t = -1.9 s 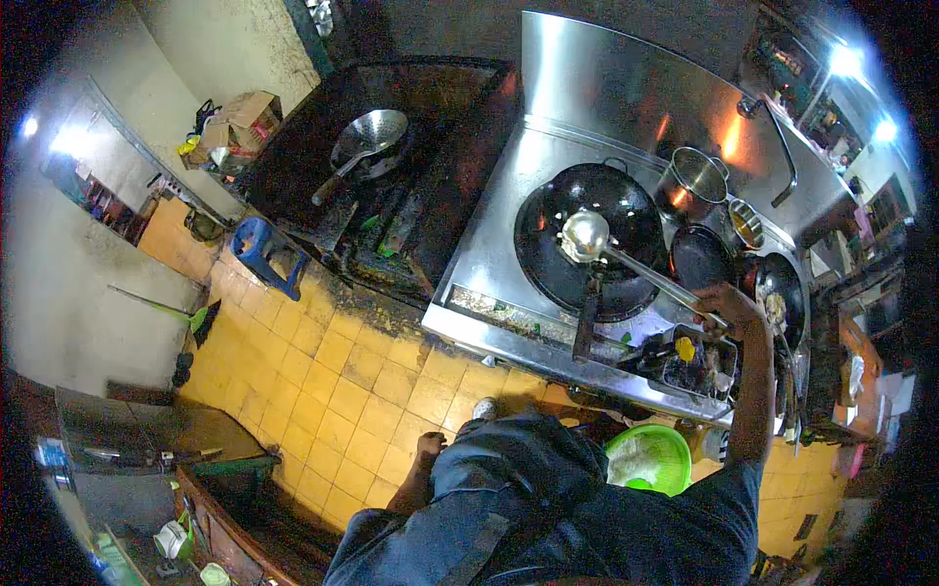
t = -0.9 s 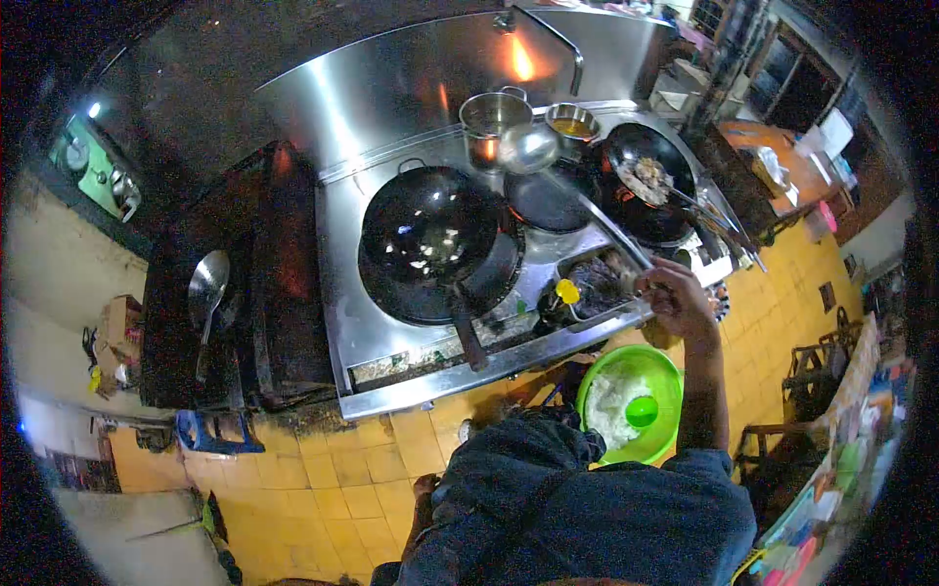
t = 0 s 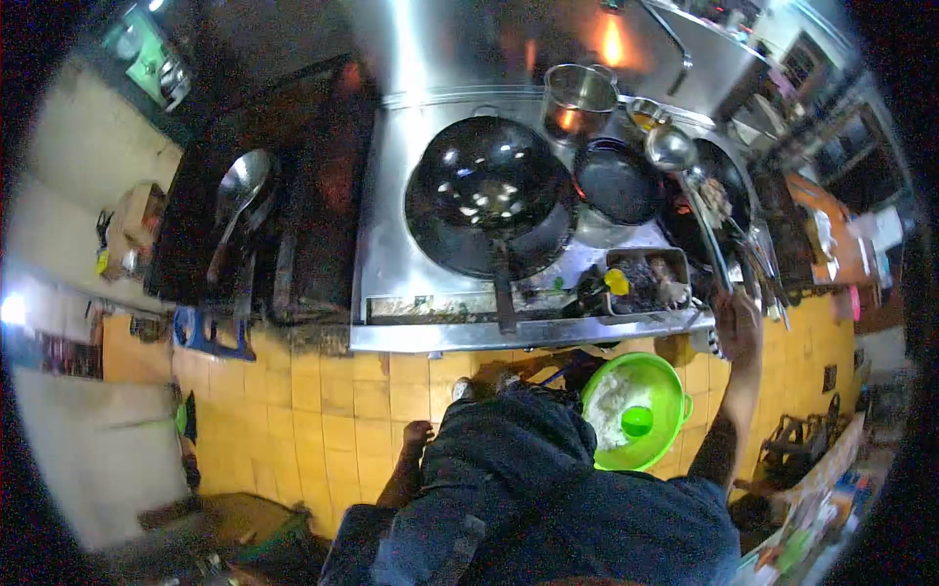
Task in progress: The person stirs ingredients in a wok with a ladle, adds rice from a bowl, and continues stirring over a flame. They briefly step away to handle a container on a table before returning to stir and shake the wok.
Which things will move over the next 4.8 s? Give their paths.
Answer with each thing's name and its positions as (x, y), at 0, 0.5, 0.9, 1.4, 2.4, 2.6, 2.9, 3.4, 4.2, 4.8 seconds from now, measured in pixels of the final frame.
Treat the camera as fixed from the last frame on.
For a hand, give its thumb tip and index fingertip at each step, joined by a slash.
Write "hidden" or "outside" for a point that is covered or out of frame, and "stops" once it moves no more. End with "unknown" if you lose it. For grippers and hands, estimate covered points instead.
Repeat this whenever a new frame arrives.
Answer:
shiny steel ladle: (687, 186) (532, 189) (493, 221) (516, 246) (513, 257) (512, 257) (508, 250) (495, 228) (489, 238) (494, 239)
left hand: (426, 422)/(428, 422) (418, 425)/(422, 422) (438, 443)/(435, 445) (421, 423)/(424, 423) (426, 423)/(428, 423) stops
right hand: (718, 301)/(717, 298) (562, 282)/(566, 264) (536, 319)/(539, 304) (602, 354)/(592, 323) (586, 391)/(583, 353) (586, 390)/(584, 351) (590, 374)/(584, 340) (587, 302)/(587, 296) (560, 357)/(562, 325) (564, 353)/(569, 323)

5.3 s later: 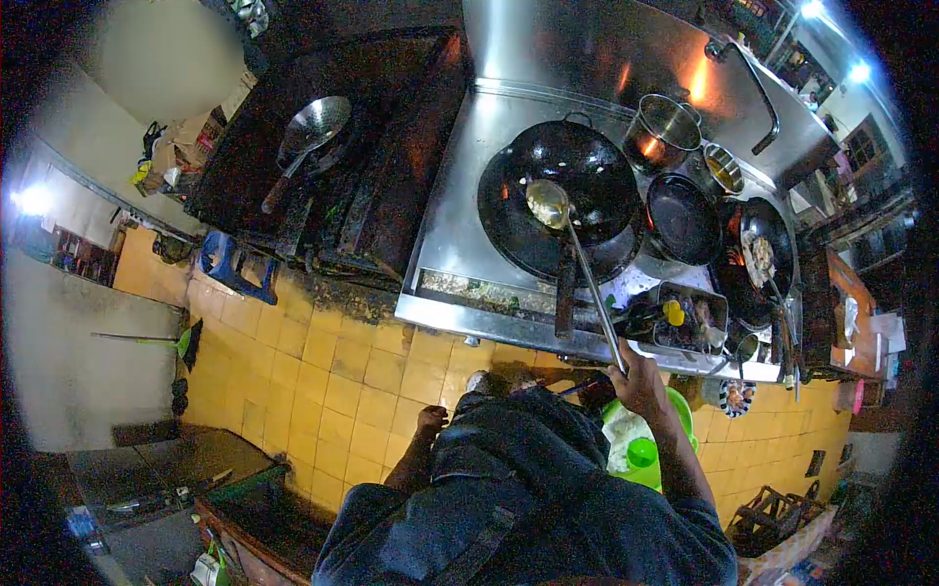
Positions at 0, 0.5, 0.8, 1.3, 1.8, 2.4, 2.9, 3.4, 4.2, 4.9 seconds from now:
shiny steel ladle: (577, 243) (671, 223) (794, 257) (800, 262) (623, 212) (608, 245) (581, 241) (557, 214) (568, 235) (588, 221)
right hand: (613, 367)/(622, 339) (728, 360)/(722, 356) (772, 326)/(771, 325) (767, 319)/(771, 314) (655, 316)/(660, 295) (659, 354)/(658, 326) (607, 351)/(613, 320) (561, 315)/(566, 293) (597, 351)/(601, 325) (604, 318)/(613, 296)

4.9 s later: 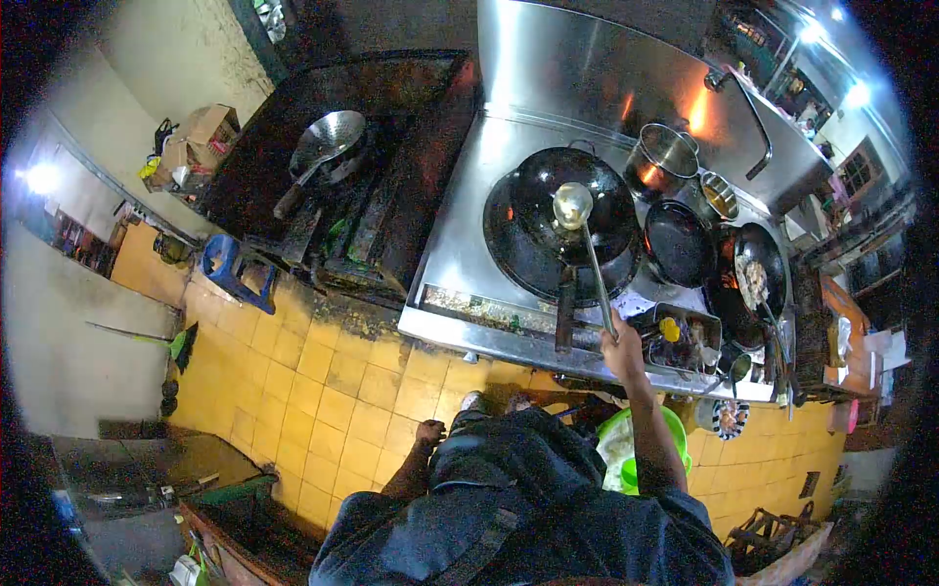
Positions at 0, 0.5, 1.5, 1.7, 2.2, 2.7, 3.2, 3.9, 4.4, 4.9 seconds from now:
shiny steel ladle: (590, 242) (575, 264) (565, 264) (566, 267) (566, 270) (573, 272) (591, 247) (770, 281) (796, 277) (615, 241)
left hand: (444, 426)/(443, 424) (451, 419)/(453, 420) (507, 353)/(502, 349) (513, 351)/(508, 347) (516, 359)/(507, 354) (433, 433)/(435, 440) (431, 423)/(431, 421) (435, 415)/(434, 414) (437, 413)/(440, 413) (414, 426)/(419, 427)
right hand: (603, 334)/(612, 314) (599, 386)/(606, 358) (578, 399)/(587, 364) (575, 401)/(585, 367) (576, 406)/(583, 371) (593, 402)/(601, 367) (659, 313)/(657, 315) (770, 344)/(764, 341) (776, 322)/(772, 322) (624, 305)/(625, 302)

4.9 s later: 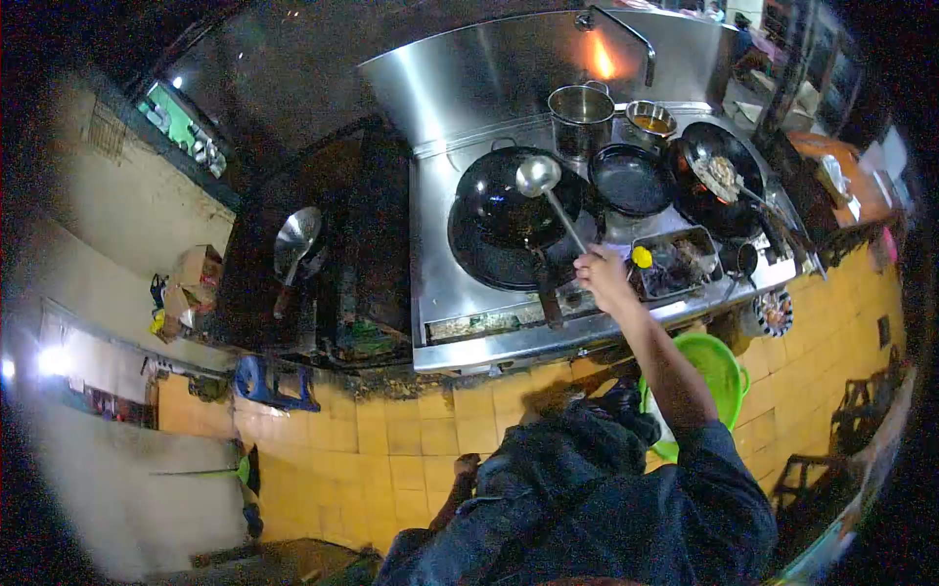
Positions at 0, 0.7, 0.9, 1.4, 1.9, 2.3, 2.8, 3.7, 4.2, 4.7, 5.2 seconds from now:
greasy long-handled ladle: (748, 193) (748, 193) (748, 193) (748, 193) (748, 193) (748, 193) (745, 181) (751, 197) (775, 200) (771, 181) (740, 176)
black wok with stir-fried food: (720, 170) (720, 170) (720, 170) (720, 170) (720, 170) (720, 170) (720, 170) (722, 174) (743, 186) (757, 185) (723, 173)
left hand: (471, 454)/(477, 453) (515, 464)/(515, 464) (554, 472)/(552, 472) (702, 444)/(700, 432) (793, 360)/(793, 350) (781, 331)/(776, 329) (771, 279)/(763, 280) (772, 242)/(773, 249) (795, 240)/(798, 244) (813, 244)/(816, 251) (773, 238)/(768, 240)
right hand: (582, 257)/(583, 255) (734, 474)/(735, 461) (734, 551)/(733, 547) (756, 531)/(754, 527) (810, 445)/(810, 438) (825, 249)/(817, 250) (783, 237)/(780, 223) (803, 235)/(796, 221) (831, 225)/(821, 208) (830, 213)/(821, 199) (784, 215)/(784, 212)

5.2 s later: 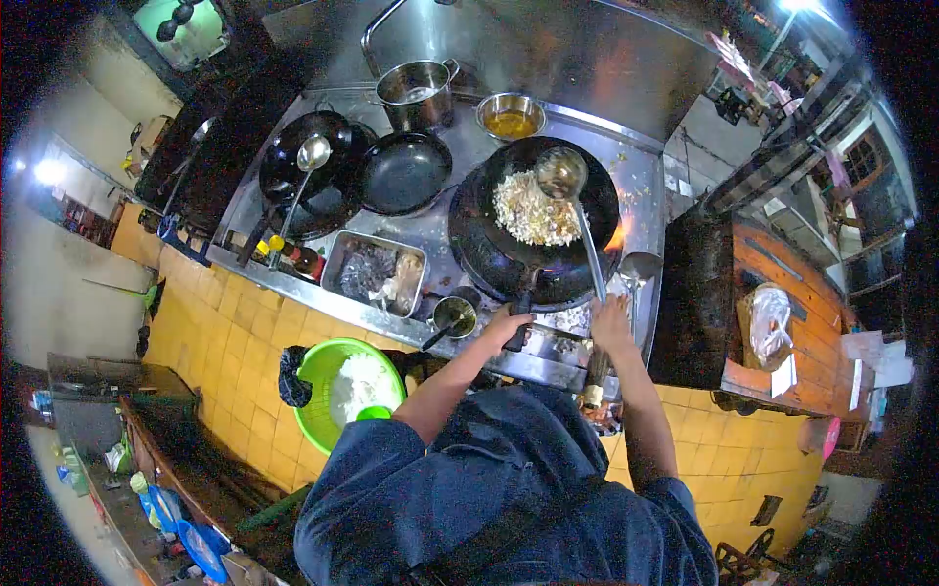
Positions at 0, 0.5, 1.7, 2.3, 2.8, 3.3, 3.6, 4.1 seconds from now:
greasy long-handled ladle: (581, 220) (557, 270) (566, 253) (578, 270) (568, 250) (567, 258) (566, 269) (605, 237)
black wok with stir-fried food: (543, 202) (538, 228) (540, 229) (541, 228) (544, 207) (536, 229) (539, 233) (544, 234)
left hand: (534, 316)/(530, 314) (543, 322)/(542, 327) (572, 311)/(577, 322) (543, 318)/(539, 325) (540, 319)/(535, 317) (577, 318)/(573, 331) (558, 358)/(559, 360) (554, 361)/(553, 375)
right hand: (595, 301)/(609, 299) (647, 361)/(642, 329) (637, 322)/(631, 296) (640, 348)/(627, 312) (582, 314)/(587, 308) (632, 326)/(640, 307) (643, 353)/(637, 319) (666, 336)/(669, 306)

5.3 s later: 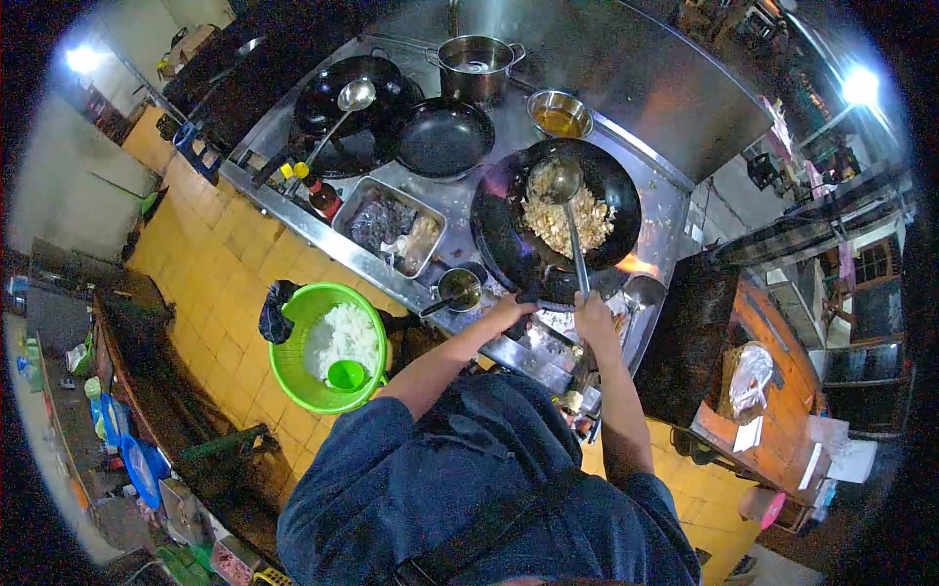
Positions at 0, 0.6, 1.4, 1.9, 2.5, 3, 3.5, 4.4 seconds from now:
greasy long-handled ladle: (569, 220) (594, 227) (603, 225) (587, 278) (617, 257) (581, 243) (590, 271) (612, 251)
black wok with stir-fried food: (569, 209) (572, 206) (572, 207) (567, 229) (576, 231) (576, 205) (577, 235) (573, 211)
left hand: (538, 308)/(535, 308) (539, 307)/(534, 308) (539, 305)/(536, 308) (557, 315)/(552, 326) (554, 352)/(549, 363) (552, 310)/(548, 312) (581, 373)/(579, 382) (545, 310)/(537, 308)
right hand: (577, 293)/(587, 302) (595, 289)/(607, 296) (595, 293)/(605, 301) (647, 372)/(645, 336) (643, 346)/(641, 333) (598, 302)/(607, 293) (643, 362)/(638, 327) (619, 330)/(625, 304)

